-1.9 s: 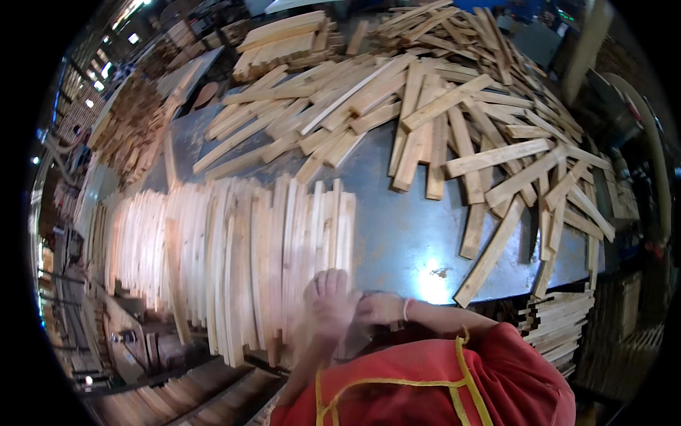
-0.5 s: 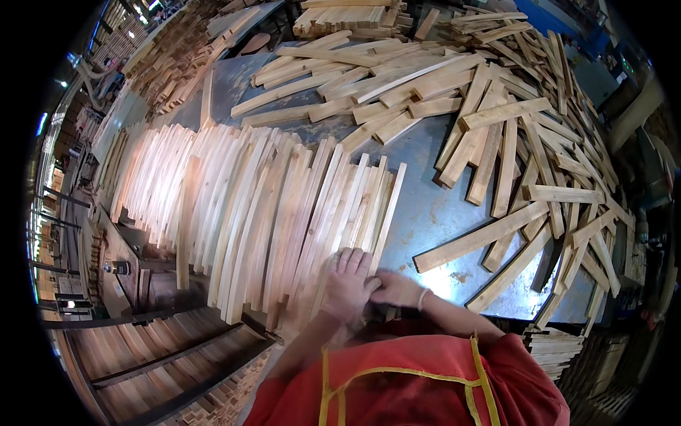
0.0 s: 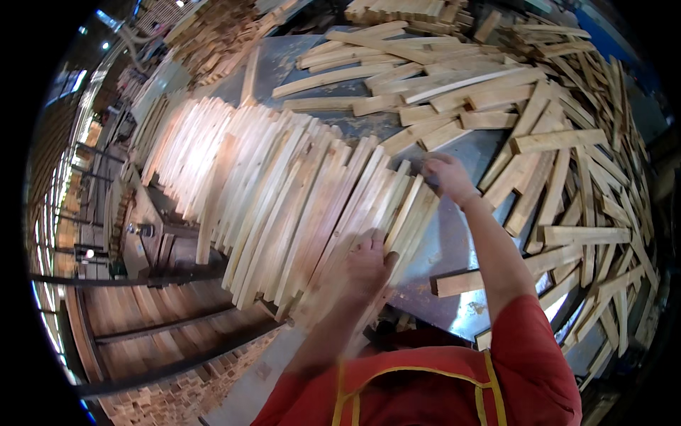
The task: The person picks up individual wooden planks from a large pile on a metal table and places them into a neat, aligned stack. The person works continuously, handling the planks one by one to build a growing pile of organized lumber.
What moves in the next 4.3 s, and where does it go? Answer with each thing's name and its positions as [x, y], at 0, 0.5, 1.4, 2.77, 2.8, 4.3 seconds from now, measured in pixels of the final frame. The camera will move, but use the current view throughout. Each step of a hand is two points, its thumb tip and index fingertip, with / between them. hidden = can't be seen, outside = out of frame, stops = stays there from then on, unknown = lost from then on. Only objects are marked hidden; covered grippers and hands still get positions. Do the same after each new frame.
pale wooden plank: [513, 271] [511, 272] [415, 267] hidden hidden hidden
left hand: [393, 255]/[380, 234] [324, 214]/[312, 198] [306, 250]/[303, 231] [389, 315]/[394, 295] [388, 316]/[394, 295] [445, 261]/[421, 235]
right hand: [430, 163]/[427, 155] [481, 287]/[479, 261] [483, 216]/[498, 205] [528, 249]/[537, 227] [525, 248]/[533, 224] [460, 263]/[467, 231]

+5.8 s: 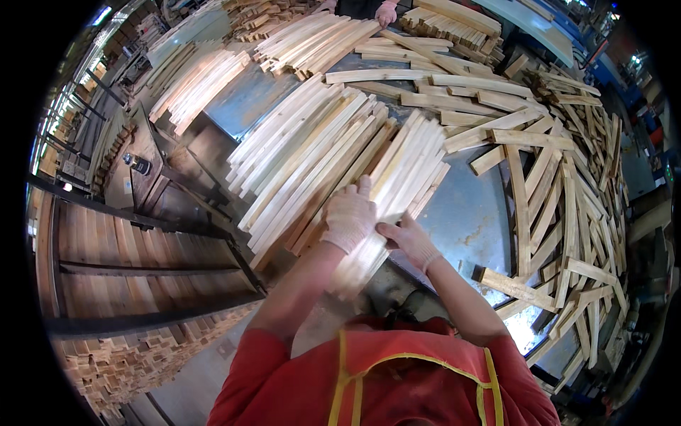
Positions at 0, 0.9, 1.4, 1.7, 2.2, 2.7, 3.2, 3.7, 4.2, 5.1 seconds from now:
row of aligned wooden planks: [314, 170] [314, 170] [314, 170] [314, 170] [333, 173] [322, 170] [304, 150] [264, 124] [252, 119] [241, 116]
yellowish wooden plank: hidden [368, 172] [441, 166] [423, 183] hidden hidden hidden hidden hidden hidden
left hand: [367, 207]/[357, 187] [356, 218]/[343, 192] [419, 172]/[422, 148] [418, 189]/[411, 174] [318, 211]/[308, 176] [316, 207]/[300, 169] [292, 180]/[282, 152] [232, 153]/[228, 131] [203, 147]/[201, 126] [330, 152]/[327, 145]
right hand: [377, 228]/[385, 223] [395, 125]/[395, 117] [484, 144]/[461, 143] [436, 218]/[419, 199] [406, 220]/[416, 207] [399, 229]/[405, 239] [373, 210]/[373, 220] [301, 175]/[296, 167] [288, 146]/[296, 140] [338, 175]/[350, 162]

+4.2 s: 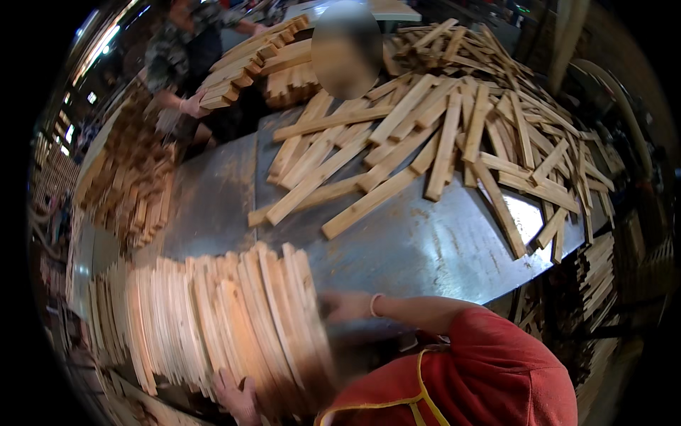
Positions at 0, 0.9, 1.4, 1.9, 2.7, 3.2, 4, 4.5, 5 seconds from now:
pale wooden plank: hidden [351, 271] [309, 315] hidden hidden hidden hidden hidden hidden
tan wooden plank: [476, 124] [476, 124] [476, 124] [475, 117] [372, 242] hidden hidden hidden hidden
tan wooden plank: hidden hidden hidden hidden [393, 248] [381, 274] [383, 238] [445, 226] [354, 289]
knotty wooden plank: hidden hidden hidden hidden [442, 223] [442, 223] [442, 223] [457, 222] [362, 285]
tan wooden plank: hidden hidden hidden hidden hidden hidden [545, 229] [542, 217] [407, 260]
left hand: [249, 392]/[221, 378] [365, 287]/[350, 283] [337, 328]/[319, 310] [428, 299]/[416, 278] [394, 286]/[386, 283] [261, 395]/[235, 388] [400, 289]/[383, 265] [429, 270]/[413, 239] [380, 340]/[365, 322]
right hand: [327, 319]/[319, 306] [406, 299]/[391, 278] [447, 220]/[446, 212] [441, 145]/[460, 137] [403, 323]/[392, 285] [428, 301]/[422, 277] [545, 207]/[557, 206] [539, 219]/[538, 220] [414, 300]/[408, 300]

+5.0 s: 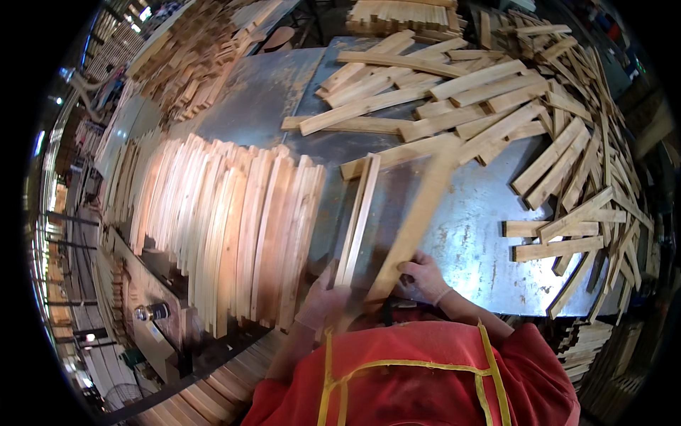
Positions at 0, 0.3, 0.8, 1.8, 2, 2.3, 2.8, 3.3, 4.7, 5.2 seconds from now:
tan wooden plank: [351, 226] [310, 233] hidden hidden hidden hidden hidden hidden hidden hidden
knotty wooden plank: [361, 226] [320, 230] hidden hidden hidden hidden hidden hidden hidden hidden
tan wooden plank: [415, 226] [332, 229] hidden hidden hidden hidden hidden hidden hidden hidden
long tan wooden plank: [399, 155] [399, 155] [402, 178] [362, 226] [338, 232] hidden hidden hidden hidden hidden
pale wooden plank: [577, 215] [577, 215] [577, 215] [415, 219] [349, 217] [339, 224] hidden hidden hidden hidden
brownish wooden plank: hidden hidden hidden [590, 179] [590, 179] [590, 179] [520, 168] [375, 241] hidden hidden
pale wooden plank: hidden hidden hidden hidden hidden hidden hidden hidden [497, 158] [402, 216]
tan wooden plank: hidden hidden hidden hidden hidden hidden hidden hidden [539, 179] [413, 223]
left hand: [347, 286]/[346, 262] [339, 266]/[315, 245] [315, 265]/[299, 244] [337, 309]/[340, 295] [334, 306]/[334, 290] [331, 282]/[324, 265] [332, 281]/[321, 264] [343, 278]/[329, 258] [474, 220]/[468, 202] [404, 303]/[404, 276]
right hand: [401, 268]/[396, 264] [341, 278]/[342, 269] [384, 194]/[381, 184] [397, 229]/[401, 218] [346, 247]/[350, 236] [413, 206]/[415, 192] [434, 228]/[437, 215] [348, 278]/[345, 268] [523, 182]/[530, 176] [399, 291]/[401, 262]

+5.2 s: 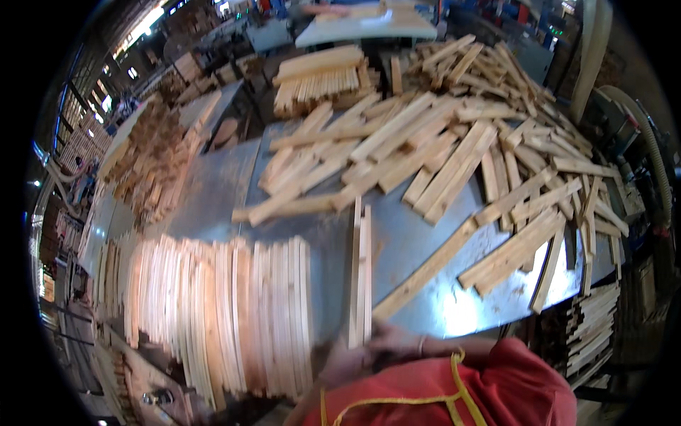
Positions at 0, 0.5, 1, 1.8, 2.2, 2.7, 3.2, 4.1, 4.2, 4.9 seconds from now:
pale wooden plank: [354, 274] [308, 293] [309, 293] [309, 293] hidden hidden hidden hidden hidden hidden
tan wooden plank: [366, 277] [319, 297] [321, 296] [321, 296] hidden hidden hidden hidden hidden hidden
knotty wooden plank: [426, 272] [426, 272] [436, 260] [354, 295] [324, 303] hidden hidden hidden hidden hidden
brownish wooden plank: [516, 197] [516, 197] [514, 198] [363, 296] [334, 305] hidden hidden hidden hidden hidden
tan wooden plank: hidden hidden [503, 180] [503, 180] [503, 180] [475, 181] [443, 258] [346, 297] [346, 297] hidden
pale wooden plank: hidden hidden hidden [460, 174] [460, 174] [460, 174] [401, 253] hidden hidden hidden
long tan wooden plank: [521, 253] [521, 253] [521, 253] [521, 253] [521, 253] [521, 253] [521, 253] [521, 253] [501, 291] [391, 289]
brownish wooden plank: hidden hidden hidden hidden hidden hidden [573, 254] [563, 279] [564, 280] [515, 253]
left hand: [373, 348]/[368, 325] [362, 345]/[337, 318] [396, 312]/[388, 289] [362, 361]/[351, 343] [383, 345]/[372, 320] [415, 316]/[406, 293] [396, 301]/[390, 286] [413, 323]/[406, 294] [424, 321]/[419, 292] [391, 353]/[380, 347]
right hand: [367, 339]/[365, 314] [339, 315]/[335, 310] [487, 211]/[485, 213] [358, 316]/[359, 307] [399, 249]/[400, 242] [454, 194]/[456, 191] [413, 300]/[407, 288] [554, 294]/[564, 274] [555, 292]/[562, 274] [499, 264]/[496, 248]

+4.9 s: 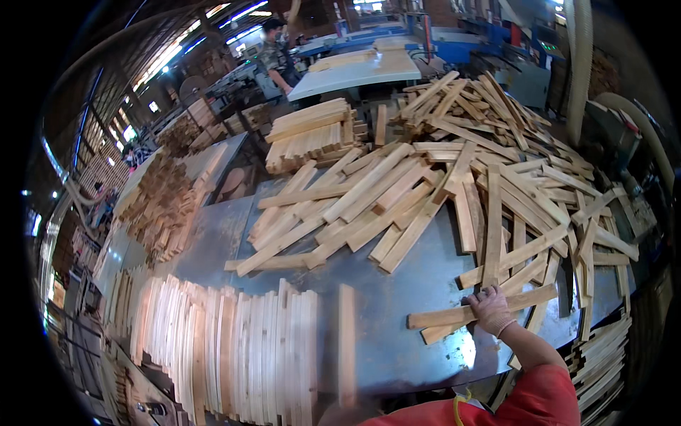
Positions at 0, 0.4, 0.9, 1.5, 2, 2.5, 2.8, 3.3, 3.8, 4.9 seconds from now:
long tan wooden plank: [347, 343] [312, 353] hidden hidden hidden hidden hidden hidden hidden hidden
brownish wooden plank: [483, 308] [411, 329] [329, 340] [321, 352] [321, 352] hidden hidden hidden hidden hidden
long tan wooden plank: [487, 298] [401, 328] hidden hidden hidden hidden hidden hidden hidden hidden
pale wooden plank: [515, 257] [515, 257] [515, 257] [472, 244] [378, 344] [343, 346] [338, 343] hidden hidden hidden
knotty wooden plank: hidden [477, 277] [477, 277] [477, 277] [477, 277] [477, 277] [473, 282] [356, 341] [336, 337] hidden
long tan wooden plank: hidden hidden hidden hidden hidden [356, 320] [356, 320] [356, 320] [379, 275] [371, 341]
left hand: [354, 399]/[348, 393] [322, 398]/[307, 392] [348, 388]/[324, 366] [348, 386]/[336, 366] [365, 400]/[357, 382] [352, 401]/[327, 382] [343, 399]/[321, 380] [377, 370]/[356, 356] [343, 382]/[332, 368] [346, 389]/[332, 370]
right hand: [473, 317]/[470, 300] [401, 331]/[409, 321] [360, 337]/[364, 328] [462, 248]/[469, 240] [375, 366]/[381, 345] [362, 369]/[359, 349] [461, 296]/[458, 276] [374, 309]/[369, 293] [421, 291]/[418, 272] [539, 277]/[545, 263]

